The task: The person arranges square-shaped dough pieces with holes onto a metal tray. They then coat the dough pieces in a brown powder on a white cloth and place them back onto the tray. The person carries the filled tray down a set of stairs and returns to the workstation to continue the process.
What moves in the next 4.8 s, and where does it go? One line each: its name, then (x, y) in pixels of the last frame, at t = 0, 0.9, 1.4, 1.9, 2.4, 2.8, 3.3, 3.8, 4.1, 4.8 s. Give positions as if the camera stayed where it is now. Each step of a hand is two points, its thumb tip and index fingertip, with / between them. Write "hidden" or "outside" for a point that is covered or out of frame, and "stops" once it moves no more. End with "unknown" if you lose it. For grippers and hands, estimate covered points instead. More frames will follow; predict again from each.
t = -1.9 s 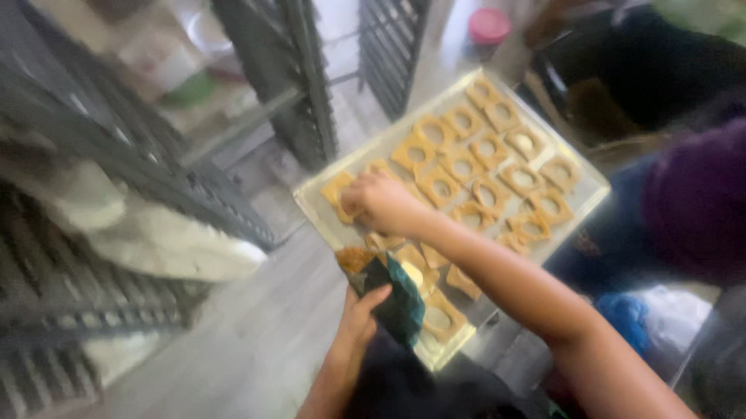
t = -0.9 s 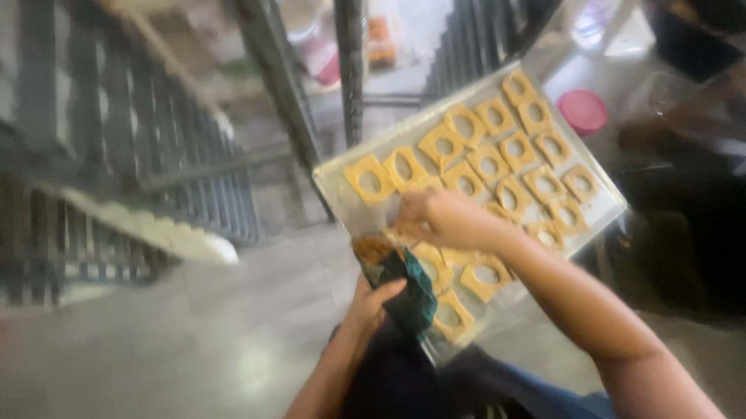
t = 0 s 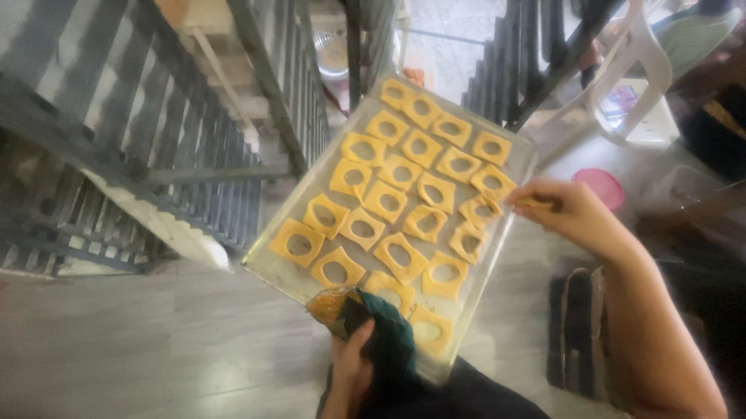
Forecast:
metal tray filled with dough squares: (396, 219) (385, 220) (358, 148) (413, 111) hidden hidden hidden hidden hidden hidden
dark green and orange cloth: (373, 328) (384, 320) (375, 231) (385, 223) (213, 371) outside outside outside outside outside
square dough piece with hole: (530, 204) (489, 261) (420, 267) (419, 253) (189, 336) outside outside outside outside outside
left hand: (371, 325)/(359, 302) (385, 323)/(375, 308) (368, 225)/(367, 216) (380, 214)/(381, 207) (191, 403)/(176, 387) outside outside outside outside outside
right hand: (519, 213)/(508, 199) (478, 266)/(489, 260) (416, 261)/(426, 260) (418, 232)/(426, 234) (164, 351)/(163, 343) outside outside outside outside outside

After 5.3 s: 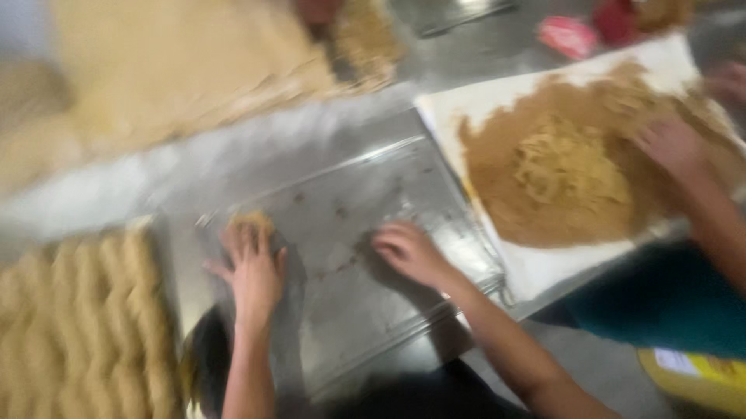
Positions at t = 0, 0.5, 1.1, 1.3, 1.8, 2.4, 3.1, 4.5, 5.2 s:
square dough piece with hole: (249, 226) (260, 245) stops
left hand: (282, 249)/(258, 224) (512, 194)/(526, 176) (509, 193)/(514, 175) (529, 211)/(525, 192) (527, 149)/(534, 143) (525, 172)/(539, 162) (541, 163)/(550, 141) (515, 148)/(514, 128) (518, 162)/(517, 146)
right hand: (382, 250)/(378, 242) (533, 198)/(532, 188) (568, 190)/(567, 188) (558, 166)/(556, 166) (551, 182)/(555, 169) (557, 221)/(556, 208) (554, 195)/(547, 190) (555, 180)/(555, 166) (563, 218)/(559, 202)

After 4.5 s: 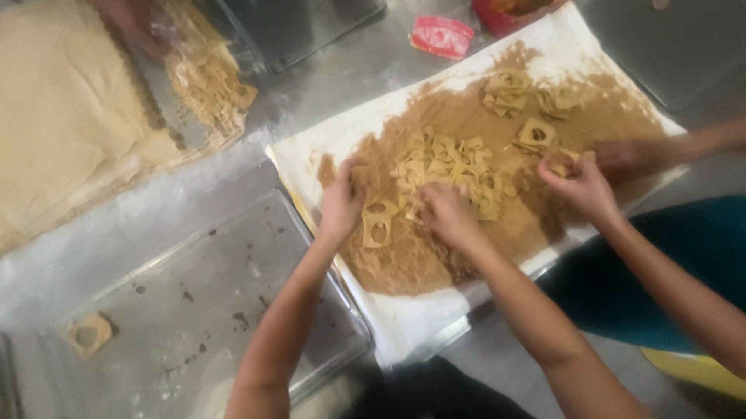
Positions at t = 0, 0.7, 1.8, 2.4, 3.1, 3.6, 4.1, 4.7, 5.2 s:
bunch of dough squares: hidden hidden hidden hidden (362, 197) (357, 210) (396, 174) (400, 180) (360, 208)
bunch of dough squares: hidden hidden hidden hidden hidden hidden hidden (433, 189) (444, 206)
left hand: (365, 185)/(360, 164) (371, 200)/(369, 181) (381, 234)/(392, 210) (366, 194)/(364, 171) (368, 199)/(372, 178) (372, 222)/(375, 197) (413, 197)/(417, 162) (410, 192)/(409, 169) (373, 215)/(372, 191)
right hand: (425, 209)/(421, 195) (430, 254)/(424, 237) (409, 173)/(405, 161) (418, 240)/(402, 230) (366, 232)/(371, 208) (406, 271)/(407, 252) (437, 197)/(426, 174) (431, 194)/(435, 186) (438, 215)/(444, 192)

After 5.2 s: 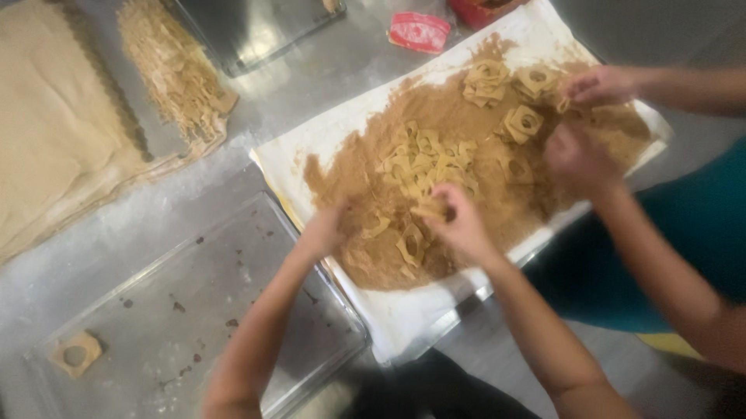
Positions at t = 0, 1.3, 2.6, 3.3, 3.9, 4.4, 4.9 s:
bunch of dough squares: (347, 218) (381, 168) (381, 194) (392, 209) (390, 159) (394, 152) (389, 152)
bunch of dough squares: (430, 211) (415, 167) (467, 192) (490, 191) (465, 161) (450, 148) (418, 220)
left hand: (360, 224)/(358, 200) (389, 193)/(393, 170) (386, 208)/(385, 187) (395, 237)/(419, 213) (404, 170)/(394, 138) (397, 178)/(411, 158) (398, 181)/(406, 150)
right hand: (424, 220)/(429, 197) (417, 179)/(413, 158) (460, 201)/(465, 180) (482, 196)/(500, 177) (458, 166)/(474, 148) (444, 177)/(436, 151) (410, 244)/(397, 227)

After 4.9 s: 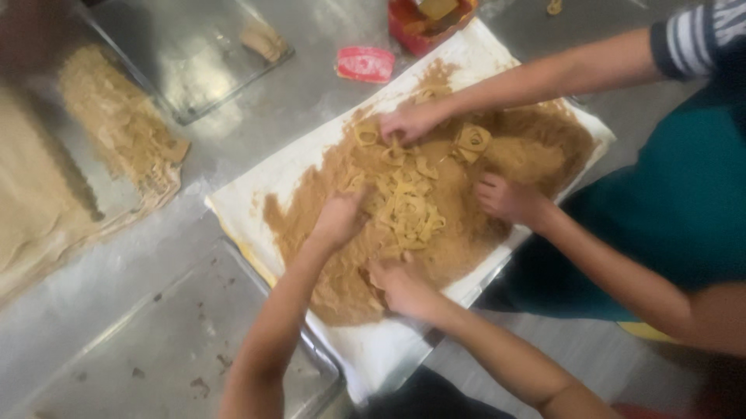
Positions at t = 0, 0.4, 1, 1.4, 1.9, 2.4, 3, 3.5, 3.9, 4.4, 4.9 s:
bunch of dough squares: (356, 190) (253, 294) outside outside (67, 402) outside outside outside outside outside hidden
bunch of dough squares: (390, 258) (366, 268) (118, 408) (105, 400) (98, 381) (96, 390) outside outside outside hidden hidden
left hand: (367, 218)/(373, 186) (252, 305)/(253, 268) outside outside/(20, 402) (53, 394)/(46, 378) outside outside outside outside outside outside
right hand: (384, 285)/(368, 268) (367, 288)/(360, 254) (144, 387)/(95, 386) (121, 392)/(75, 373) (110, 364)/(69, 353) (99, 391)/(86, 379) outside outside outside outside outside

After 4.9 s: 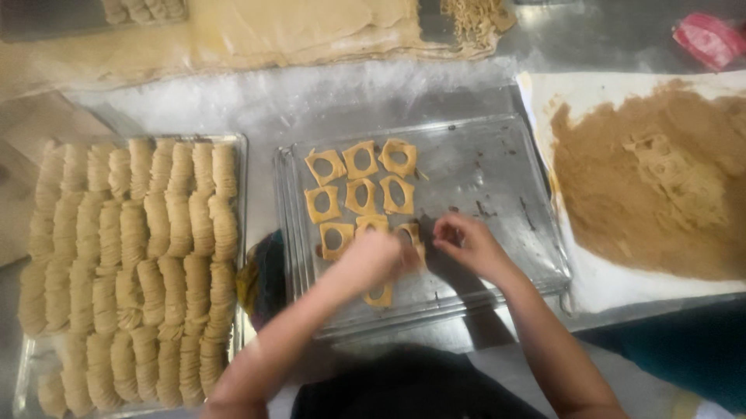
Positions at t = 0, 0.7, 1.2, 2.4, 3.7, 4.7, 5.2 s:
small stack of dough squares: hidden hidden hidden hidden (654, 116) (583, 141) (451, 202)
left hand: (413, 268)/(412, 264) (366, 285)/(370, 271) (370, 280)/(378, 264) (395, 134)/(389, 137) (574, 150)/(576, 143) (416, 195)/(417, 184) (415, 233)/(420, 218)
right hand: (436, 243)/(438, 234) (378, 233)/(382, 223) (406, 149)/(413, 139) (441, 136)/(443, 126) (619, 180)/(625, 169) (589, 138)/(583, 118) (454, 214)/(445, 198)

